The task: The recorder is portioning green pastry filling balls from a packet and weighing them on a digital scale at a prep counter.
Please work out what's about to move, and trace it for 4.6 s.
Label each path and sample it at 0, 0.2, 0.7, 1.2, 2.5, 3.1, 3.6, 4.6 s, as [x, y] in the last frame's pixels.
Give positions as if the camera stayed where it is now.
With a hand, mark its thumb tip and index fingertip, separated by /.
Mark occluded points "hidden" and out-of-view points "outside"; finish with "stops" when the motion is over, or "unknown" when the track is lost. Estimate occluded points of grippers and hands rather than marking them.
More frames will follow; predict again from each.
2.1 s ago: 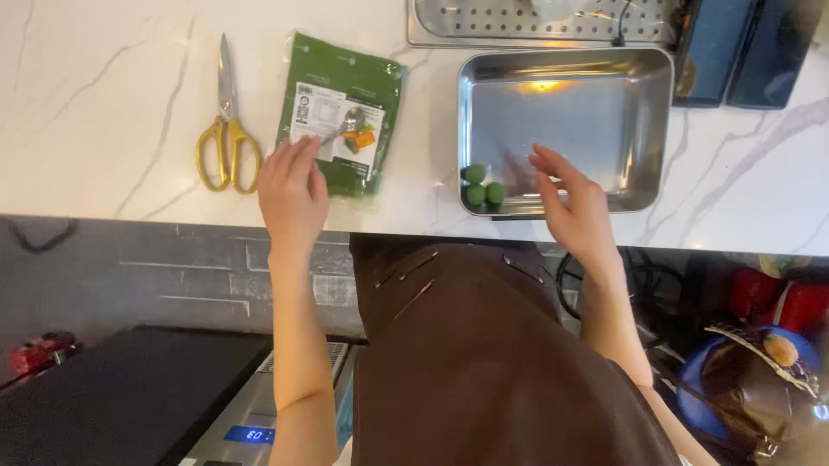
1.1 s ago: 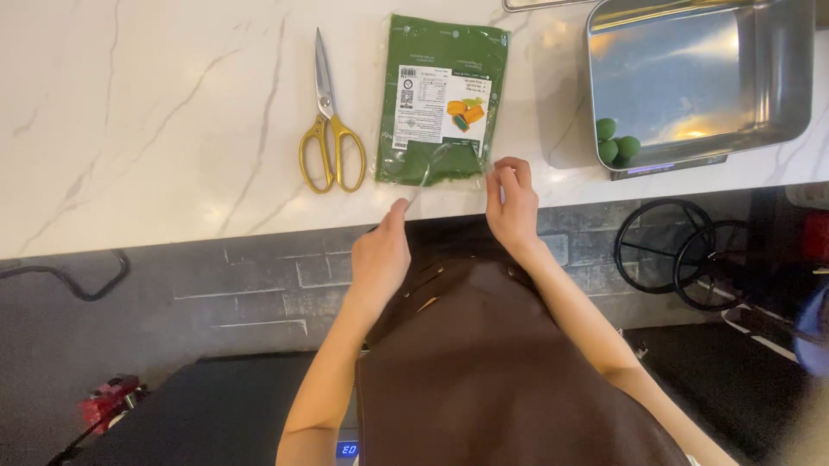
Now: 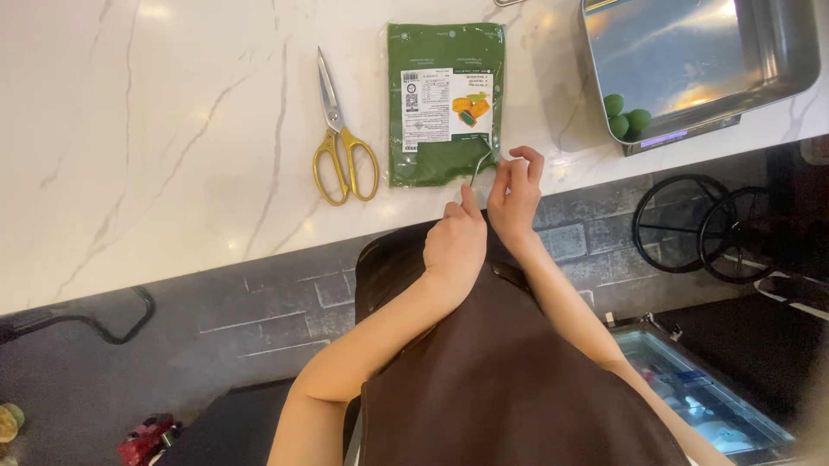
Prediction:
metal spoon: [474, 176] [479, 172] hidden hidden [469, 180] [457, 171] [453, 195] [424, 155]
green filling packet: [446, 105] [444, 102] [445, 100] [444, 86] [455, 97] stops
green filling portion: hidden hidden hidden hidden hidden [476, 171] [480, 180] [539, 158]
left hand: [465, 222]/[458, 185] [471, 215]/[466, 180] [498, 192]/[502, 176] [480, 148]/[485, 142] [460, 229]/[455, 191] [429, 180]/[446, 175] [425, 237]/[436, 212] [406, 189]/[405, 183]
right hand: [503, 164]/[503, 166] [500, 165]/[504, 167] [491, 177]/[500, 171] [505, 167]/[508, 172] [502, 176]/[503, 179] [502, 176]/[506, 181] [486, 196]/[498, 165] [536, 166]/[553, 148]

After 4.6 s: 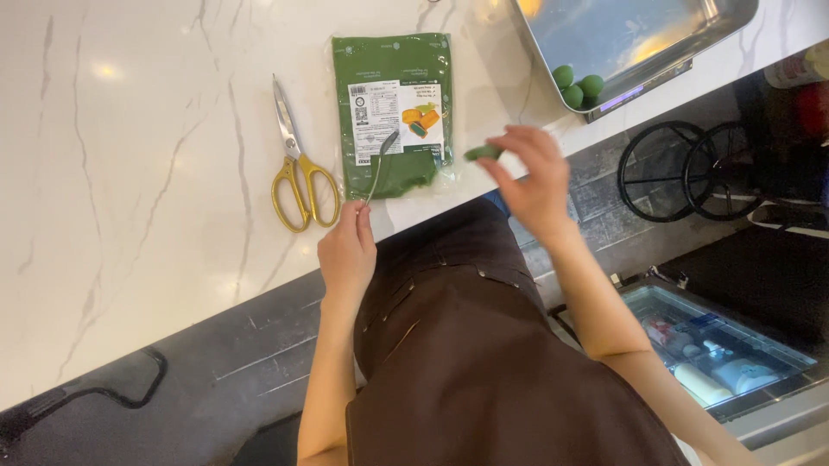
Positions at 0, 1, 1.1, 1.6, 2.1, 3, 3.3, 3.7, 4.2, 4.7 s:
metal spoon: [377, 172] [386, 138] [386, 138] [386, 138] [386, 138] [386, 138] [386, 138] [386, 138] [406, 126] [408, 189]
green filling packet: [394, 116] [394, 116] [394, 116] [394, 116] [394, 116] [394, 116] [394, 116] [394, 116] [394, 116] [406, 103]
green filling portion: [483, 153] [593, 82] [598, 65] [616, 11] outside [629, 16] stops
left hand: [364, 211]/[363, 205] [588, 89]/[590, 68] [589, 72]/[593, 58] [622, 12]/outside [617, 0]/outside outside [573, 20]/outside [416, 105]/[410, 91] [389, 152]/[377, 151] [395, 234]/[397, 201]
right hand: [481, 162]/[492, 140] [600, 92]/[606, 79] [664, 74]/[649, 63] [626, 103]/[634, 113] [715, 84]/[693, 116] [788, 26]/[722, 73] [789, 21]/[723, 73] [798, 27]/[717, 73] [472, 173]/[483, 152] [464, 165]/[472, 159]

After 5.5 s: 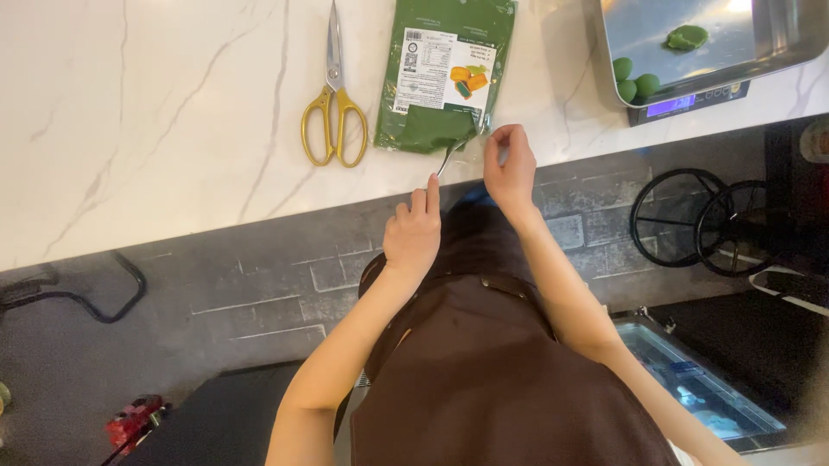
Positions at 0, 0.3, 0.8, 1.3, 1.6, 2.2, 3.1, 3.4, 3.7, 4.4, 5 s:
metal spoon: [443, 164] [450, 161] [428, 155] [437, 135] [434, 107] [448, 101] stops
green filling portion: [686, 38] [686, 38] [686, 38] [686, 38] [686, 38] [686, 38] [686, 38] [686, 38] [686, 38] [713, 52] [740, 40]
small green filling scrap: hidden hidden [460, 142] [466, 147] [469, 150] [516, 150] hidden hidden hidden hidden hidden
left hand: [421, 211]/[429, 173] [435, 205]/[435, 170] [404, 202]/[417, 175] [401, 177]/[419, 148] [407, 135]/[421, 113] [427, 115]/[427, 100] [638, 58]/[649, 27] [691, 33]/[706, 6] [712, 25]/[723, 1] [688, 78]/[688, 64] [726, 51]/[714, 49]
right hand: [492, 138]/[497, 138] [494, 138]/[500, 138] [476, 167]/[489, 160] [457, 166]/[482, 155] [466, 161]/[480, 154] [515, 163]/[527, 154] [769, 40]/[783, 6] [820, 21]/outside outside [740, 61]/[748, 31] [739, 51]/[759, 16]

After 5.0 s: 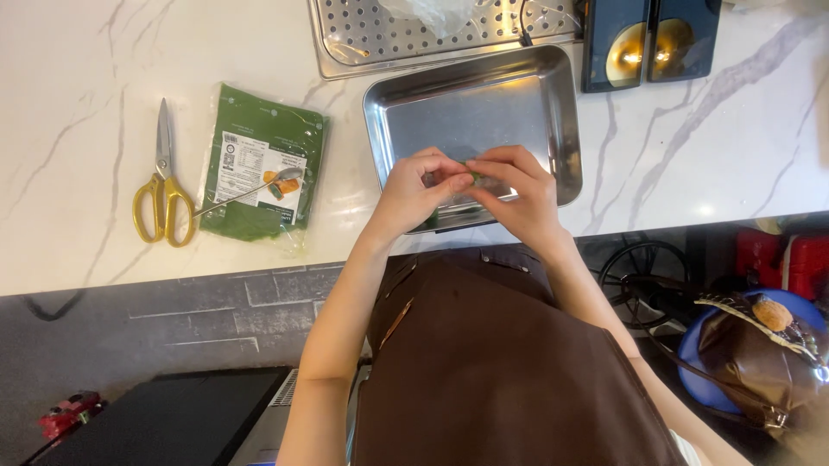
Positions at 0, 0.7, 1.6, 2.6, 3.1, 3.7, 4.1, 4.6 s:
green filling portion: [474, 175] [456, 175] [461, 188] [487, 195] hidden hidden hidden hidden
left hand: [468, 181]/[467, 174] [277, 217]/[271, 209] [263, 256]/[260, 235] [506, 210]/[507, 156] [547, 205]/[530, 108] [578, 335]/[575, 236] [628, 349]/[683, 234] [603, 334]/[614, 218]
right hand: [470, 188]/[472, 163] [461, 190]/[450, 165] [464, 202]/[464, 177] [511, 116]/[451, 101] [496, 182]/[446, 135] [511, 167]/[448, 137] [521, 161]/[441, 143] [527, 203]/[474, 143]

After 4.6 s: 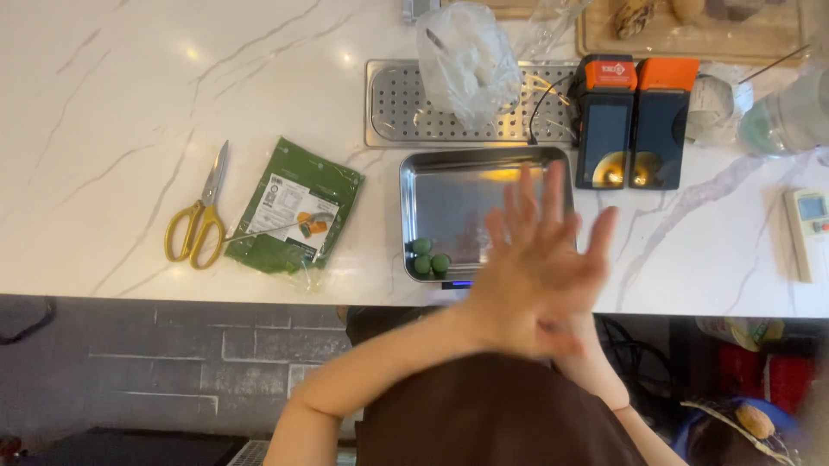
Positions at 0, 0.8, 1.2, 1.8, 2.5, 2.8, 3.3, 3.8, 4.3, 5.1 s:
green filling portion: hidden hidden hidden [511, 251] [510, 259] [494, 260] [494, 260] [472, 234] [450, 216] [453, 218]
left hand: [628, 327]/[644, 222] [584, 323]/[572, 207] [529, 266]/[487, 157] [481, 335]/[478, 231] [540, 390]/[580, 328] [493, 302]/[493, 223] [471, 301]/[459, 228] [474, 238]/[470, 169] [459, 230]/[460, 197] [436, 224]/[455, 208]
right hand: [564, 218]/[517, 174] [576, 247]/[537, 184] [619, 215]/[545, 150] [598, 213]/[582, 137] [565, 180]/[544, 130] [572, 208]/[531, 149] [570, 218]/[548, 152] [485, 182]/[435, 179] [532, 177]/[489, 161] [474, 233]/[471, 213]

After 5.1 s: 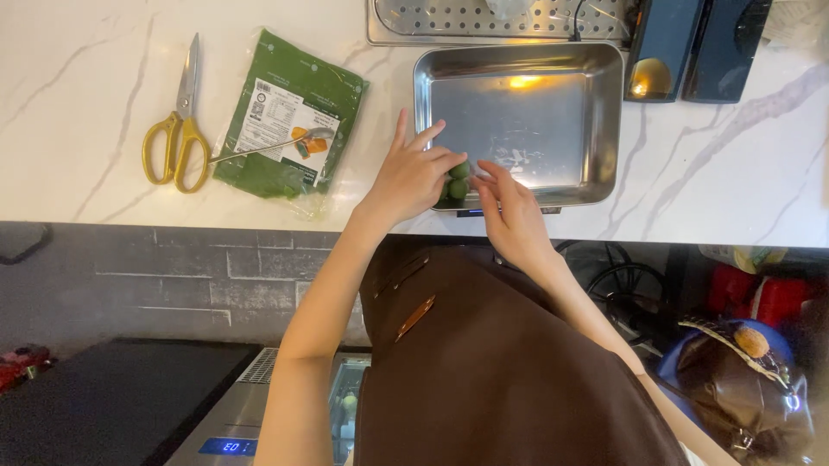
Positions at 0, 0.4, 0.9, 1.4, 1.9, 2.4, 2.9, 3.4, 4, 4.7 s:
metal spoon: [269, 146] [269, 146] [269, 146] [242, 164] [188, 188] [187, 228] [212, 230] [216, 228] [222, 226] [205, 247]
green filling packet: [290, 118] [290, 118] [290, 118] [290, 118] [290, 118] [270, 133] [266, 133] [267, 131] [270, 135] [263, 137]
left hand: [441, 176]/[462, 157] [441, 176]/[462, 157] [275, 162]/[273, 136] [267, 173]/[257, 167] [231, 182]/[219, 182] [221, 247]/[228, 211] [251, 247]/[248, 216] [273, 213]/[274, 215] [252, 239]/[255, 208] [242, 243]/[256, 237]
right hand: [485, 189]/[481, 165] [482, 193]/[483, 159] [481, 202]/[483, 178] [425, 218]/[429, 208] [282, 232]/[304, 213] [314, 204]/[319, 209] [311, 205]/[317, 211] [316, 209]/[304, 195] [293, 215]/[294, 191] [286, 226]/[299, 198]

